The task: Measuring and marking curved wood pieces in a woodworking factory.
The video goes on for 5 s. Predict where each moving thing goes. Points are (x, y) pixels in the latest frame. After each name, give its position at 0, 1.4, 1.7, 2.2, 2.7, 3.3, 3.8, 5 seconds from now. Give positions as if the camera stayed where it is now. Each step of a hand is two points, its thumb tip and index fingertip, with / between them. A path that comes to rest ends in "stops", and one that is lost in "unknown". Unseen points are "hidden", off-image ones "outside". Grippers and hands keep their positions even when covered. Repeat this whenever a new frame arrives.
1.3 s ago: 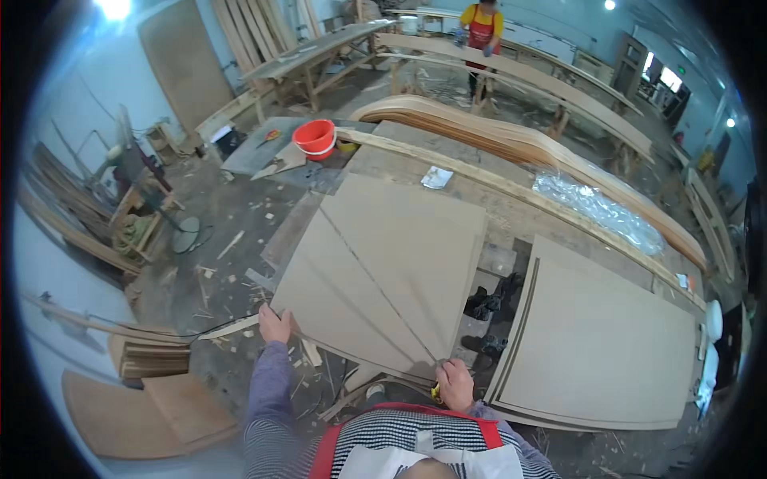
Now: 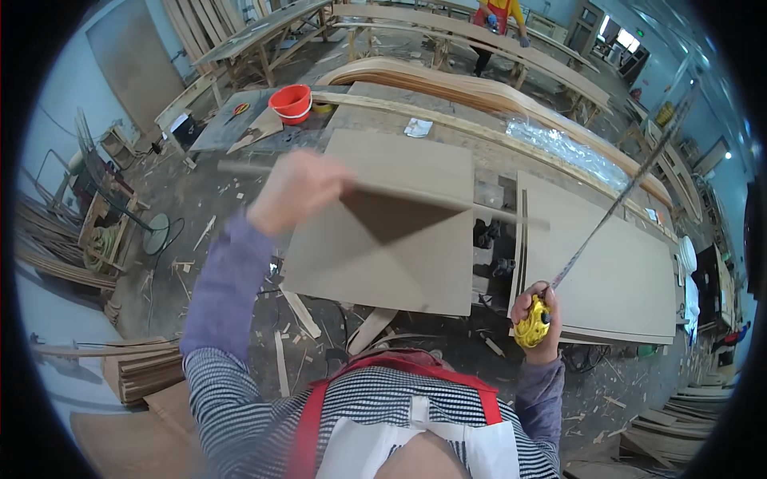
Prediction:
yellow tape measure: (532, 323) (503, 305) (501, 297) (495, 298) (472, 378) (528, 444) (563, 458) (635, 451)
square MDF board: (389, 201) (391, 218) stops
left hand: (335, 189)/(342, 178) (362, 313)/(375, 293) (369, 312)/(384, 293) (366, 315)/(383, 296) (378, 321)/(382, 293) (504, 401)/(507, 397) (562, 418)/(565, 415) (669, 374)/(669, 374)
right hand: (548, 294)/(531, 299) (487, 292)/(492, 301) (486, 284)/(491, 288) (477, 280)/(485, 287) (467, 359)/(460, 370) (535, 435)/(525, 439) (576, 446)/(566, 448) (640, 450)/(637, 449)

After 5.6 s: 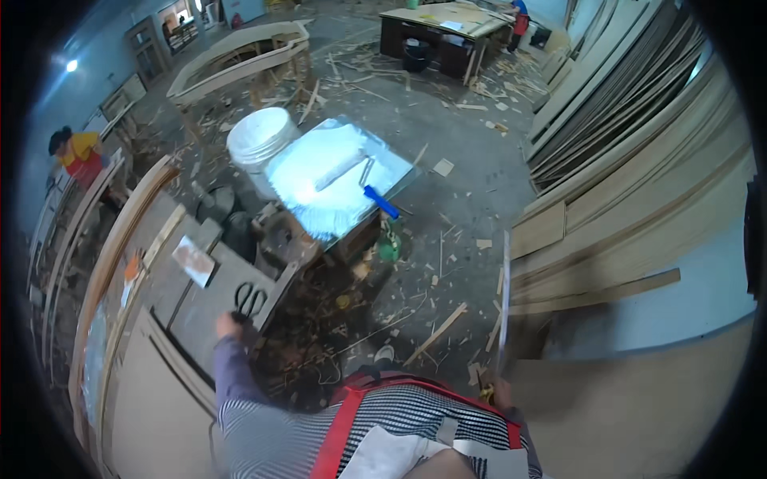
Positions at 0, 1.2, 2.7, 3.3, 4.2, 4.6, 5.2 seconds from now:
yellow tape measure: (489, 393) (485, 161) (285, 65) (196, 101) (125, 173) (109, 208) (102, 248)
long wood veneer sheet: (93, 281) (93, 281) (93, 281) (93, 281) (92, 228) (104, 227) (97, 234)
left hand: (244, 322)/(234, 317) (307, 191)/(301, 195) (260, 81)/(257, 87) (188, 144)/(190, 147) (152, 151)/(152, 165) (138, 153)/(145, 166) (144, 149)/(148, 150)
right hand: (495, 378)/(490, 382) (480, 155)/(482, 157) (279, 66)/(282, 68) (188, 105)/(191, 105) (120, 179)/(122, 179) (107, 214)/(110, 214) (99, 256)/(103, 254)

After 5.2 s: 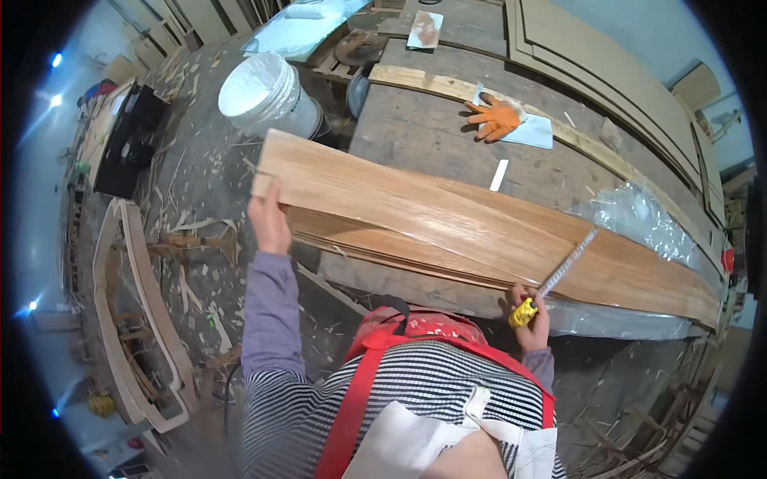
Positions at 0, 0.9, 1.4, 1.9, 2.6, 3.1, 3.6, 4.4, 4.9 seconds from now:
yellow tape measure: (523, 314) (559, 268) (587, 225) (592, 294) (611, 419) (664, 382) (691, 344) (707, 325) (726, 296)
long wood veneer sheet: (527, 245) (621, 257) (619, 228) (640, 260) (667, 274) (674, 273) (690, 288) (717, 299) (717, 274)
left hand: (274, 183)/(275, 176) (303, 96)/(300, 91) (354, 108)/(348, 107) (405, 111)/(398, 111) (669, 298)/(661, 306) (686, 292)/(682, 301) (688, 293)/(685, 296) (705, 269)/(696, 260) (680, 245)/(674, 245)
right hand: (542, 301)/(532, 298) (571, 253)/(563, 248) (605, 213)/(600, 210) (607, 282)/(600, 280) (621, 414)/(619, 411) (673, 374)/(671, 372) (696, 338)/(695, 337) (710, 318)/(710, 318) (731, 294)/(730, 293)

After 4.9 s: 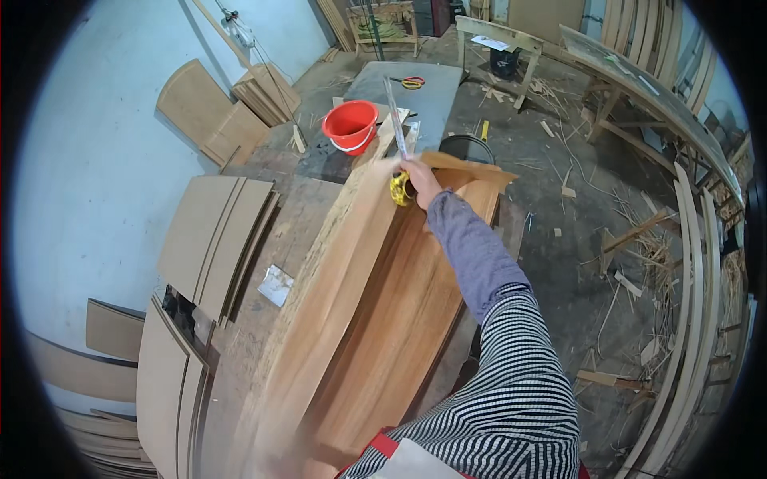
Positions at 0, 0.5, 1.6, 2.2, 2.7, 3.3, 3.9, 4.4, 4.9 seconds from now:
yellow tape measure: (401, 189) (413, 218) (546, 376) (583, 341) (561, 421) outside outside outside outside
long wood veneer sheet: (314, 323) (316, 343) outside stops
left hand: (269, 455)/(274, 449) (277, 445)/(284, 437) (573, 360)/(574, 347) (622, 317)/(618, 311) (602, 347)/(594, 350) outside outside unknown
right hand: (399, 162)/(397, 169) (407, 192)/(405, 199) (539, 368)/(533, 373) (577, 316)/(576, 325) (559, 371)/(555, 368) outside outside outside outside

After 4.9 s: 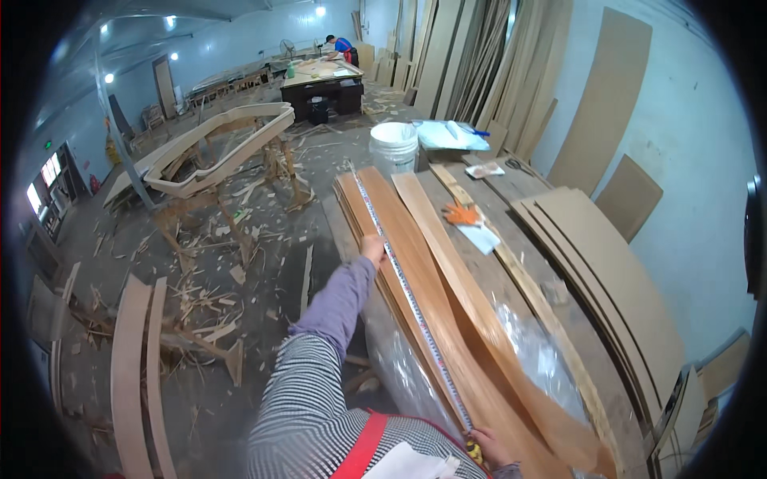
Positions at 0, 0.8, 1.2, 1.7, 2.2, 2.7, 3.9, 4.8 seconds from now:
yellow tape measure: (475, 451) (476, 378) (465, 382) (466, 404) (477, 432) (496, 437) (476, 427) (443, 395)
left hand: (383, 234)/(388, 241) (395, 242)/(388, 228) (390, 247)/(384, 231) (391, 248)/(384, 228) (391, 249)/(384, 229) (398, 251)/(387, 231) (390, 248)/(383, 231) (390, 241)/(383, 230)
right hand: (472, 433)/(464, 435) (470, 362)/(466, 367) (462, 361)/(458, 369) (470, 382)/(466, 392) (481, 415)/(480, 425) (496, 422)/(493, 432) (483, 408)/(482, 419) (441, 368)/(437, 374)

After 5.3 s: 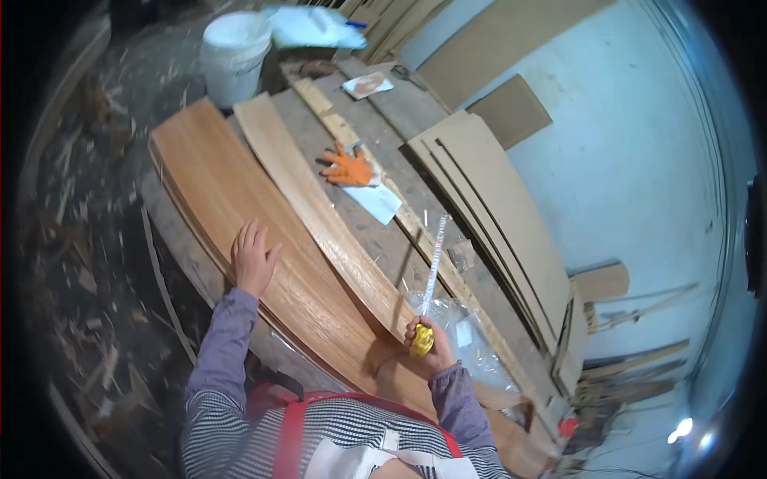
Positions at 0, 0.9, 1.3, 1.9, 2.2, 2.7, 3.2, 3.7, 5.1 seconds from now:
yellow tape measure: (422, 340) (409, 273) (413, 274) (412, 273) (411, 273) (405, 275) (398, 270) (391, 261) (401, 273)
left hand: (276, 247)/(263, 229) (282, 254)/(267, 235) (283, 264)/(262, 249) (265, 268)/(267, 261) (266, 264)/(266, 253) (277, 263)/(261, 249) (277, 255)/(266, 233) (274, 250)/(264, 232) unknown
right hand: (421, 319)/(415, 326) (420, 251)/(414, 259) (423, 253)/(416, 260) (422, 253)/(416, 260) (421, 253)/(415, 261) (419, 257)/(412, 260) (414, 254)/(407, 257) stops

